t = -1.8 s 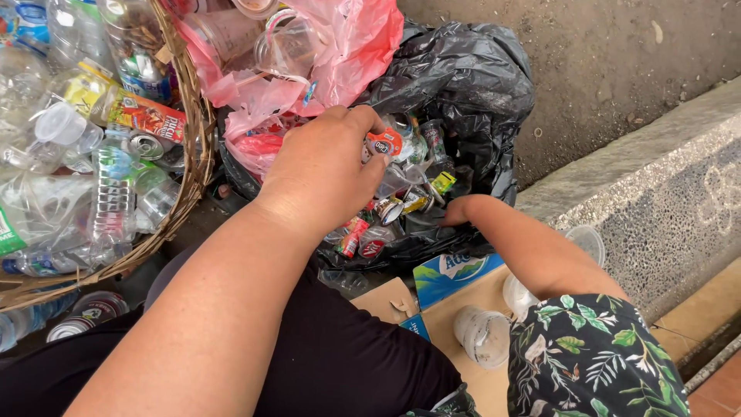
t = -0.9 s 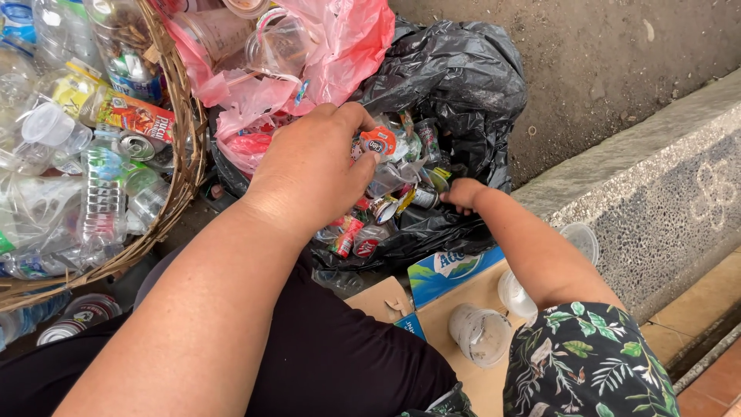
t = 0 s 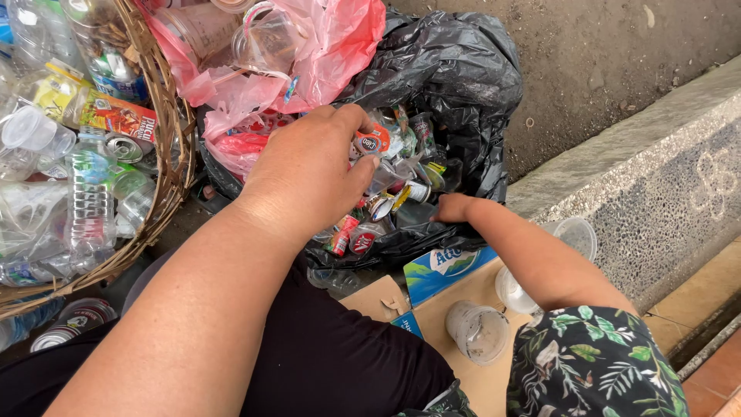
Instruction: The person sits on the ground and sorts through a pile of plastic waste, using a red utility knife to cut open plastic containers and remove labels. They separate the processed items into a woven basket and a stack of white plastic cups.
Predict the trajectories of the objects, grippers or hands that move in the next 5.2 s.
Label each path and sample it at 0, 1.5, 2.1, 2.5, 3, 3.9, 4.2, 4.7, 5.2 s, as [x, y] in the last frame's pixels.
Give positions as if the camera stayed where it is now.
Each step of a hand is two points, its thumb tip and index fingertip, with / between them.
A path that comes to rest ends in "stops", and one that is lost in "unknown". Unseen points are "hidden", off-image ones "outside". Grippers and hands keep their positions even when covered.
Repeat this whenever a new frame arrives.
red utility knife: hidden [426, 195] [508, 174] [453, 215] [448, 220] [407, 214] [400, 221] [424, 204] [442, 222]
clear round plastic tub: [415, 214] [414, 212] [445, 143] [414, 156] [380, 154] [353, 173] [348, 182] [368, 181] [376, 180]
clear round plastic lid: [415, 217] [414, 215] [462, 140] [442, 141] [401, 140] [351, 166] [350, 179] [375, 172] [385, 165]
left hand: [364, 164]/[362, 135] [363, 161]/[359, 134] [385, 165]/[374, 136] [455, 180]/[405, 88] [421, 151]/[353, 105] [372, 174]/[336, 134] [369, 178]/[328, 150] [403, 174]/[338, 126] [413, 160]/[347, 120]
right hand: [431, 216]/[441, 214] [434, 205]/[436, 201] [484, 154]/[487, 145] [444, 175]/[442, 171] [405, 208]/[412, 181] [373, 228]/[378, 223] [370, 234]/[375, 233] [394, 216]/[397, 210] [411, 203]/[409, 202]

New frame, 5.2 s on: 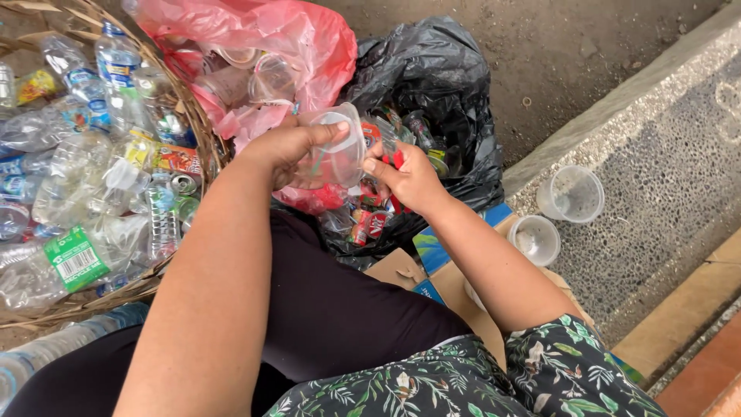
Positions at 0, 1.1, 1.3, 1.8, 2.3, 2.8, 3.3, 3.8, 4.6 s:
red utility knife: [397, 174] [440, 155] [431, 157] [414, 169] [500, 171] [616, 235] [610, 227] [477, 205] [637, 250]
clear round plastic tub: [326, 148] [337, 110] [359, 118] [361, 127] [442, 143] [576, 191] [564, 185] stops
clear round plastic lid: [346, 145] [397, 111] [387, 114] [387, 131] [388, 148] [381, 139] [386, 150] [415, 175] [607, 204]
left hand: [348, 125]/[307, 119] [311, 76]/[329, 93] [317, 87]/[327, 95] [345, 131]/[333, 109] [403, 143]/[369, 136] [395, 141]/[362, 129] [363, 156]/[371, 139] [375, 178]/[391, 162] [342, 105]/[344, 91]
right hand: [366, 164]/[365, 164] [426, 121]/[425, 122] [411, 128]/[411, 125] [398, 147]/[402, 127] [484, 147]/[482, 150] [612, 206]/[613, 210] [607, 190]/[610, 194] [453, 184]/[450, 177] [628, 220]/[624, 221]

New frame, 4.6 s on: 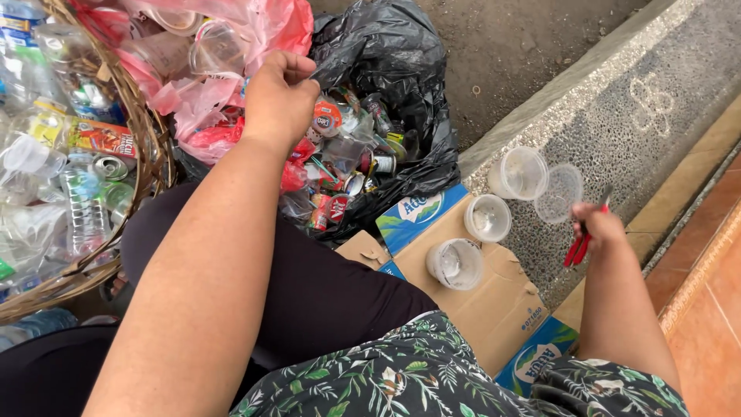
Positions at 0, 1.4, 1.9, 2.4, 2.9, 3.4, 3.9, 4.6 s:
red utility knife: [585, 235] hidden [481, 124] [581, 265] [581, 244] [372, 157] [376, 168] [358, 143]
clear round plastic lid: [558, 193] hidden [510, 222] [510, 222] hidden hidden hidden hidden
clear round plastic lid: hidden hidden [386, 96] [530, 203] [514, 225] stops
small clear plastic drink cup: [339, 206] [339, 206] [339, 206] [339, 206] [339, 206] [339, 206] [341, 174] [316, 103]
red and white cup seal film: [338, 208] [338, 208] [338, 208] [338, 208] [338, 208] [338, 208] [345, 161] [332, 103]
left hand: [308, 89]/[310, 73] [286, 113]/[289, 102] [296, 109]/[299, 104] [303, 112]/[309, 100] [305, 116]/[312, 107] [292, 118]/[296, 112] [289, 128]/[289, 118] [317, 120]/[300, 83]
right hand: [576, 208]/[573, 210] [397, 151]/[404, 151] [456, 118]/[458, 112] [572, 233]/[575, 230] [576, 211]/[584, 210] [367, 176]/[373, 176] [343, 179]/[348, 165] [342, 91]/[349, 107]

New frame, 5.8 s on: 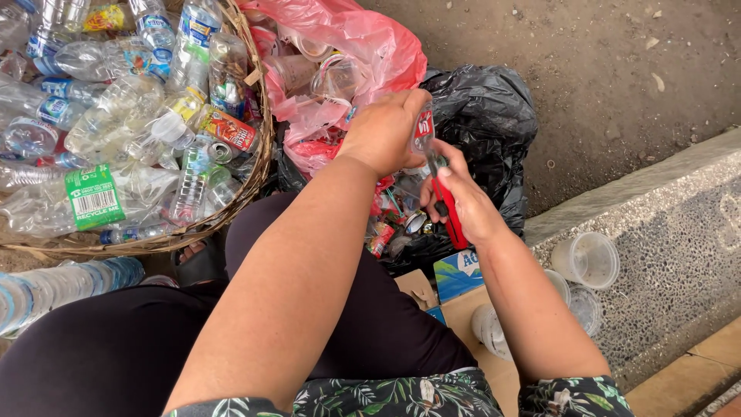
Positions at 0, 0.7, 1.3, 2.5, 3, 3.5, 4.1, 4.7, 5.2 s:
red utility knife: [446, 199] [445, 201] [444, 196] [451, 191] [449, 189] [447, 188] [444, 180] [437, 165] [432, 152]
small clear plastic drink cup: [418, 130] [416, 131] [413, 133] [418, 133] [415, 138] [415, 139] [415, 137] [410, 137] [419, 107]
red and white cup seal film: [424, 124] [421, 124] hidden hidden hidden hidden hidden hidden [433, 108]
left hand: [418, 162]/[422, 103] [415, 158]/[409, 107] [403, 145]/[407, 108] [416, 160]/[413, 104] [412, 163]/[410, 108] [413, 157]/[409, 105] [419, 163]/[401, 104] [424, 174]/[402, 124] [415, 136]/[405, 117]
right hand: [444, 168]/[434, 141] [442, 171]/[426, 138] [433, 166]/[418, 137] [446, 171]/[428, 144] [445, 168]/[427, 144] [441, 165]/[424, 142] [446, 166]/[429, 143] [442, 168]/[425, 147] [435, 154]/[425, 132]

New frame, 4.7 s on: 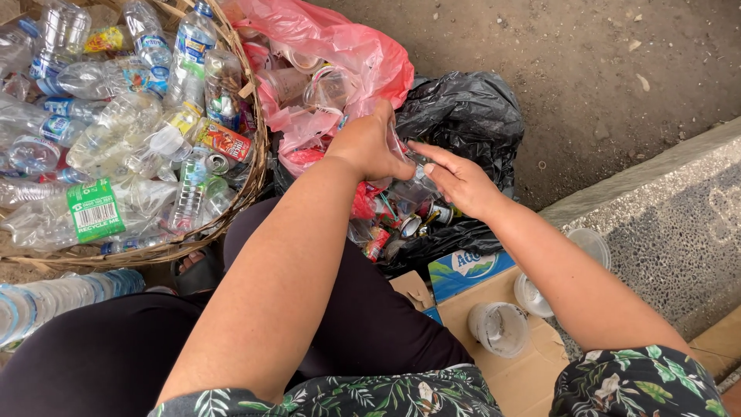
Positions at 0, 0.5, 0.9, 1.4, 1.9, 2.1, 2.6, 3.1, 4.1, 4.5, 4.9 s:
red utility knife: [426, 165] [420, 154] [431, 178] [417, 171] hidden hidden hidden [413, 168] [430, 198] [415, 202] [406, 200]
small clear plastic drink cup: [395, 139] [403, 110] [400, 108] [400, 121] [394, 122] [397, 121] [396, 123] [402, 116] [393, 115] [402, 111] [404, 111]
red and white cup seal film: hidden [417, 110] [416, 109] [414, 119] hidden hidden hidden [419, 123] [418, 130] [427, 125] [416, 123]
left hand: [413, 175]/[389, 128] [402, 138]/[392, 120] [387, 126]/[382, 107] [392, 137]/[390, 120] [381, 135]/[381, 113] [393, 138]/[388, 117] [389, 143]/[387, 119] [400, 137]/[382, 115] [378, 120]/[379, 97] [396, 131]/[389, 106] [393, 132]/[392, 107]
right hand: [431, 168]/[413, 149] [424, 155]/[413, 135] [427, 151]/[428, 125] [415, 157]/[411, 136] [412, 161]/[406, 143] [405, 160]/[405, 134] [409, 158]/[405, 138] [419, 154]/[414, 140] [425, 162]/[419, 146] [417, 157]/[423, 137] [413, 154]/[420, 132]

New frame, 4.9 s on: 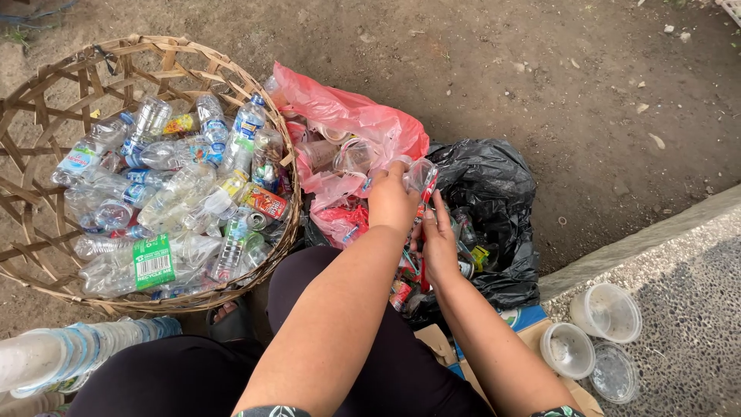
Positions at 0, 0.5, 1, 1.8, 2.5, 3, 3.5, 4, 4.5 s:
red utility knife: [424, 255] [424, 250] [475, 266] [473, 271] [457, 245] [462, 242] [467, 240] [465, 229] [480, 196]
small clear plastic drink cup: [418, 176] [411, 180] [353, 159] [405, 194] [417, 217] [435, 222] [431, 217] [439, 214] [350, 132]
red and white cup seal film: [430, 185] [423, 202] [469, 213] hidden hidden hidden hidden hidden hidden
left hand: [409, 195]/[407, 173] [401, 194]/[407, 171] [362, 185]/[369, 170] [386, 194]/[390, 178] [403, 217]/[407, 199] [432, 211]/[427, 208] [410, 200]/[406, 202] [438, 230]/[440, 194] [347, 135]/[340, 122]
right hand: [428, 213]/[435, 193] [429, 219]/[425, 204] [474, 230]/[470, 220] [461, 241]/[460, 221] [433, 236]/[437, 210] [434, 234]/[445, 204] [447, 224]/[454, 206] [441, 212]/[450, 202] [473, 156]/[465, 157]

